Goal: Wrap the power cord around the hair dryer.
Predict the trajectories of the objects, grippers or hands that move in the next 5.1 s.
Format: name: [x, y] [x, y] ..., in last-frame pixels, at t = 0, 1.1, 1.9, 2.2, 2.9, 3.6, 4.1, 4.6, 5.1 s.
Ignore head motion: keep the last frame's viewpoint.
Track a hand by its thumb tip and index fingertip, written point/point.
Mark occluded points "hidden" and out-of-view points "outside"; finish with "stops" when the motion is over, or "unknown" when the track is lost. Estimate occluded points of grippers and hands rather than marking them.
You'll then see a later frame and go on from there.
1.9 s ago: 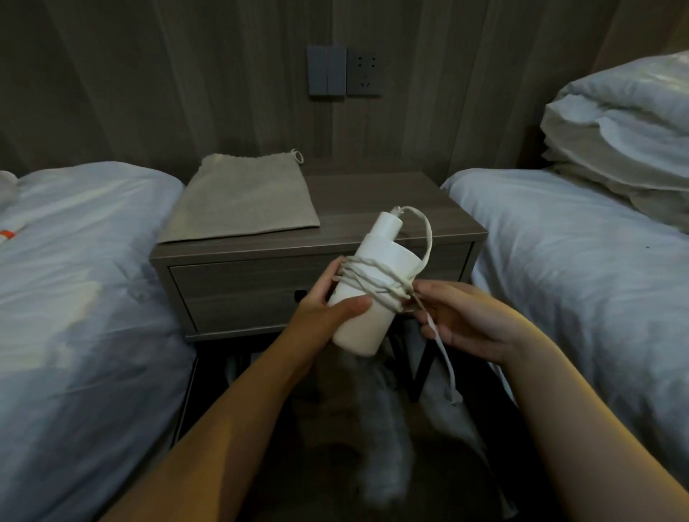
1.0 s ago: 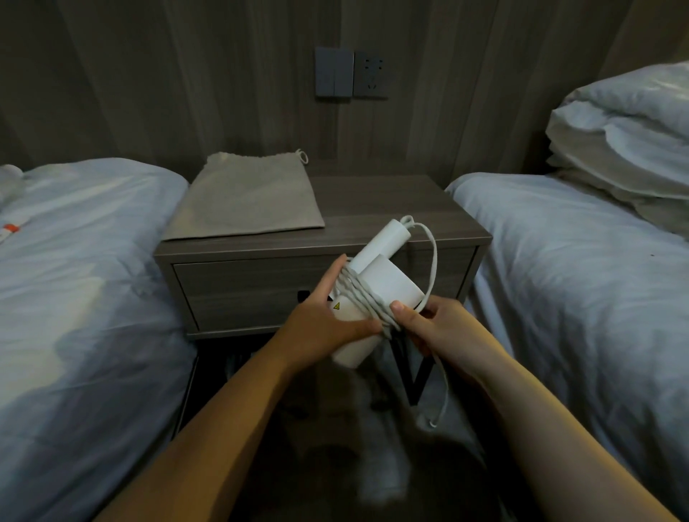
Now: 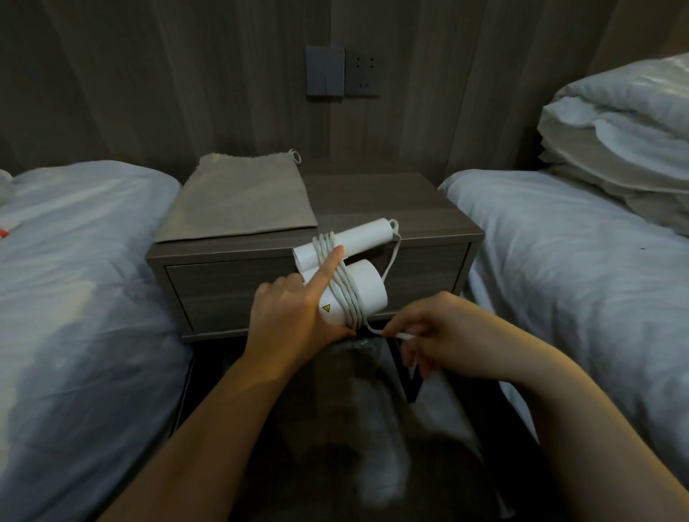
white hair dryer with cord: [339, 282] [363, 298] [389, 323] [385, 323] [375, 305] [380, 298] [383, 293] [383, 295] [376, 261]
left hand: [352, 331]/[331, 244] [383, 343]/[359, 252] [398, 368]/[384, 268] [388, 355]/[377, 270] [373, 323]/[353, 262] [375, 308]/[366, 277] [389, 324]/[354, 247] [395, 338]/[358, 247] [384, 294]/[347, 209]
right hand: [403, 340]/[375, 333] [416, 292]/[401, 297] [399, 301]/[398, 297] [412, 365]/[386, 282] [421, 269]/[442, 218] [407, 270]/[394, 272] [399, 275]/[387, 269] [386, 300]/[393, 275] [386, 251]/[380, 238]

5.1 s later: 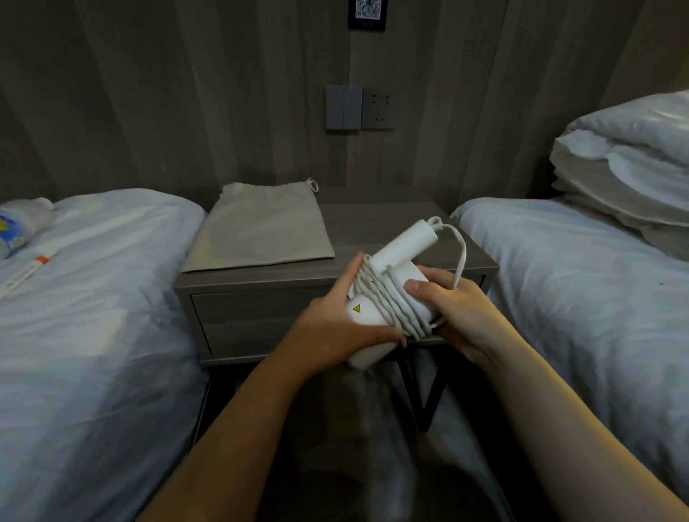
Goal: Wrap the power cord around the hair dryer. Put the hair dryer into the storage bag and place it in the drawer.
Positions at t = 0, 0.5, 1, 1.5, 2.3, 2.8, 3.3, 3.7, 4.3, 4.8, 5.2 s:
white hair dryer with cord: [393, 297] [407, 243] [404, 226] [453, 228] [476, 237] [475, 228] [444, 247] [441, 248] [436, 252] [445, 240] [433, 228]
beige drawstring storage bag: [264, 226] [264, 226] [271, 218] [333, 250] [316, 227] [319, 221] [320, 219] [342, 219] [339, 221] [364, 216] [363, 202]
left hand: [401, 331]/[365, 246] [320, 224]/[315, 215] [319, 234]/[316, 236] [272, 244]/[277, 251] [380, 247]/[364, 226] [364, 226]/[364, 241] [381, 234]/[383, 238] [422, 210]/[425, 218] [431, 211]/[423, 220] [412, 264]/[411, 225] [390, 245]/[376, 229]
right hand: [403, 287]/[397, 274] [428, 226]/[420, 227] [425, 213]/[421, 216] [486, 209]/[467, 210] [509, 221]/[490, 219] [518, 215]/[492, 209] [471, 234]/[461, 231] [445, 237]/[449, 238] [441, 248]/[435, 241] [447, 229]/[451, 230] [424, 224]/[435, 228]

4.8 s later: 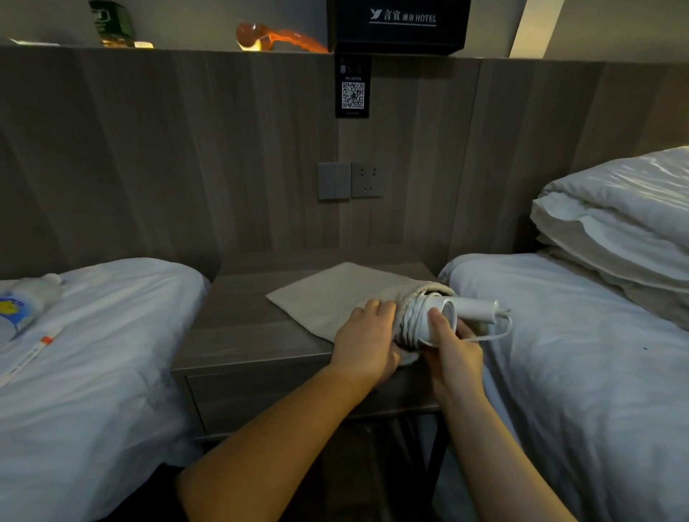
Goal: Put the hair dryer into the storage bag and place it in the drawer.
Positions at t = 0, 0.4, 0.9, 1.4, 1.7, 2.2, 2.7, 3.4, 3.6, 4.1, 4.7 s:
white hair dryer with cord: [427, 319] [415, 307] [391, 296] [371, 307] [372, 307] [369, 312] [362, 317] [371, 319] [371, 318] [372, 316] [367, 309]
beige drawstring storage bag: [349, 301] [349, 287] [321, 285] [318, 283] [313, 279] [327, 278] [342, 279] [357, 279] [354, 277] stops
left hand: [397, 344]/[395, 304] [376, 324]/[362, 307] [351, 306]/[353, 303] [325, 319]/[322, 305] [368, 342]/[347, 272] [364, 337]/[358, 276] [357, 345]/[353, 281] [369, 349]/[363, 284] [371, 349]/[365, 283] [376, 341]/[368, 280] [370, 331]/[366, 275]
right hand: [428, 310]/[434, 306] [406, 305]/[419, 305] [370, 306]/[378, 301] [434, 302]/[427, 294] [400, 301]/[394, 295] [407, 307]/[401, 316] [404, 305]/[403, 317] [385, 339]/[391, 289] [384, 339]/[393, 295] [388, 340]/[393, 298] [388, 323]/[397, 301]

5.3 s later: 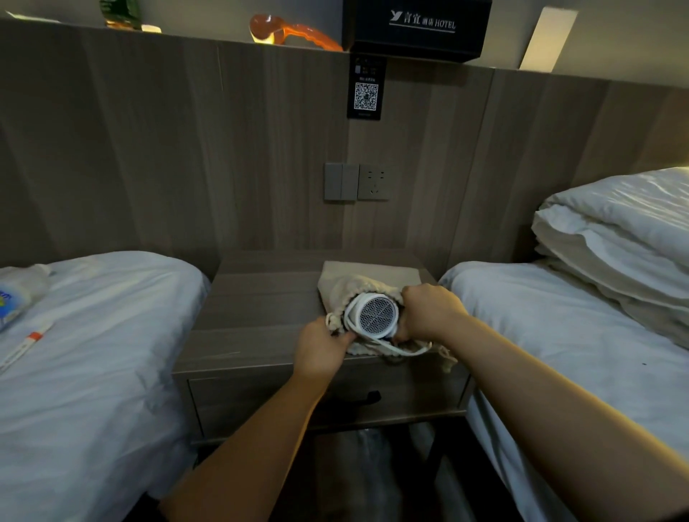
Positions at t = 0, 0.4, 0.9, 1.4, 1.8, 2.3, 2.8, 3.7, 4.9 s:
beige drawstring storage bag: [366, 286] [366, 291] [373, 298] [368, 298] [376, 287] [390, 261] [392, 260] [397, 272] [400, 267]
left hand: [354, 331]/[347, 332] [339, 334]/[336, 334] [338, 325]/[334, 325] [334, 321]/[323, 337] [324, 283]/[325, 305] [315, 151]/[324, 174] [278, 140]/[290, 155] [359, 171]/[357, 155] [325, 170]/[341, 192]
right hand: [392, 332]/[405, 309] [388, 320]/[410, 300] [411, 339]/[426, 346] [421, 343]/[433, 362] [431, 313]/[433, 335] [477, 161]/[470, 189] [524, 147]/[513, 168] [418, 208]/[428, 204] [503, 163]/[500, 174]

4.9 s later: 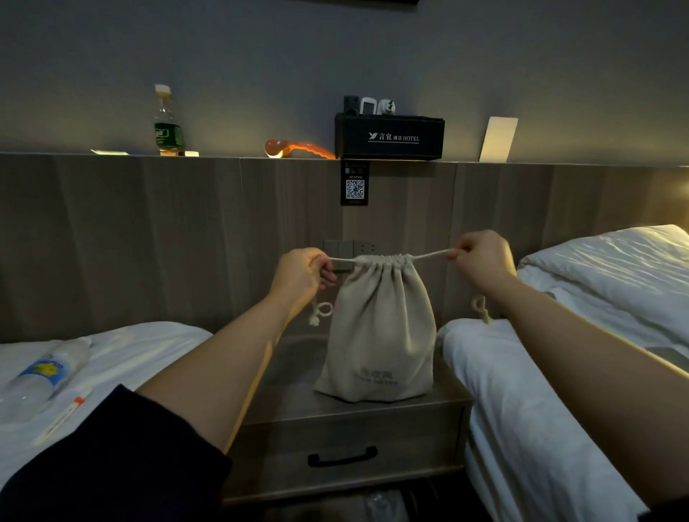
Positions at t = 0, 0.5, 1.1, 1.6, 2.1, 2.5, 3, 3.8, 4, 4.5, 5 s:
beige drawstring storage bag: [379, 330] [383, 345] [384, 374] [381, 386] [376, 398] [378, 380] [413, 485] [403, 494] [398, 471] [380, 465] [365, 470]
wooden drawer with black handle: [342, 454] [342, 454] [342, 454] [342, 454] [342, 454] [342, 454] [285, 462] [327, 487] [319, 515] outside outside
left hand: [319, 259]/[331, 275] [339, 269]/[351, 279] [375, 347]/[376, 330] [363, 346]/[370, 346] [352, 355]/[356, 358] [358, 357]/[354, 335] [343, 417]/[350, 433] [325, 432]/[328, 430] [309, 401]/[329, 439] [306, 427]/[335, 450] [345, 444]/[341, 469]
right hand: [450, 249]/[449, 256] [395, 293]/[406, 278] [396, 320]/[394, 346] [402, 436]/[384, 349] [403, 454]/[383, 381] [418, 428]/[403, 382] [441, 433]/[438, 439] [440, 443]/[446, 456] [435, 424]/[434, 425] [430, 463]/[424, 468] [394, 454]/[396, 458]

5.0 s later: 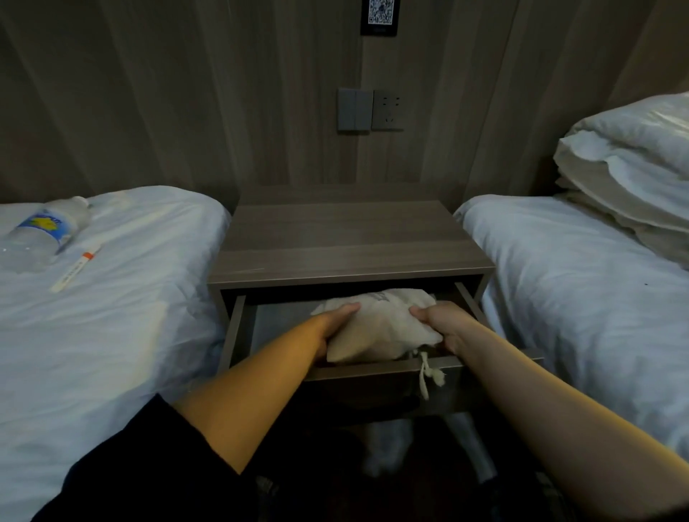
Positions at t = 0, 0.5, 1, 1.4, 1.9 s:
wooden drawer with black handle: [377, 394] [377, 394] [377, 394] [371, 367] [360, 311]
left hand: [360, 301]/[355, 323] [339, 330]/[336, 320] [379, 365]/[376, 346] [362, 345]/[355, 333] [352, 295]/[342, 251]
right hand: [408, 312]/[409, 315] [412, 327]/[409, 316] [390, 352]/[388, 341] [400, 349]/[401, 335] [386, 295]/[394, 257]

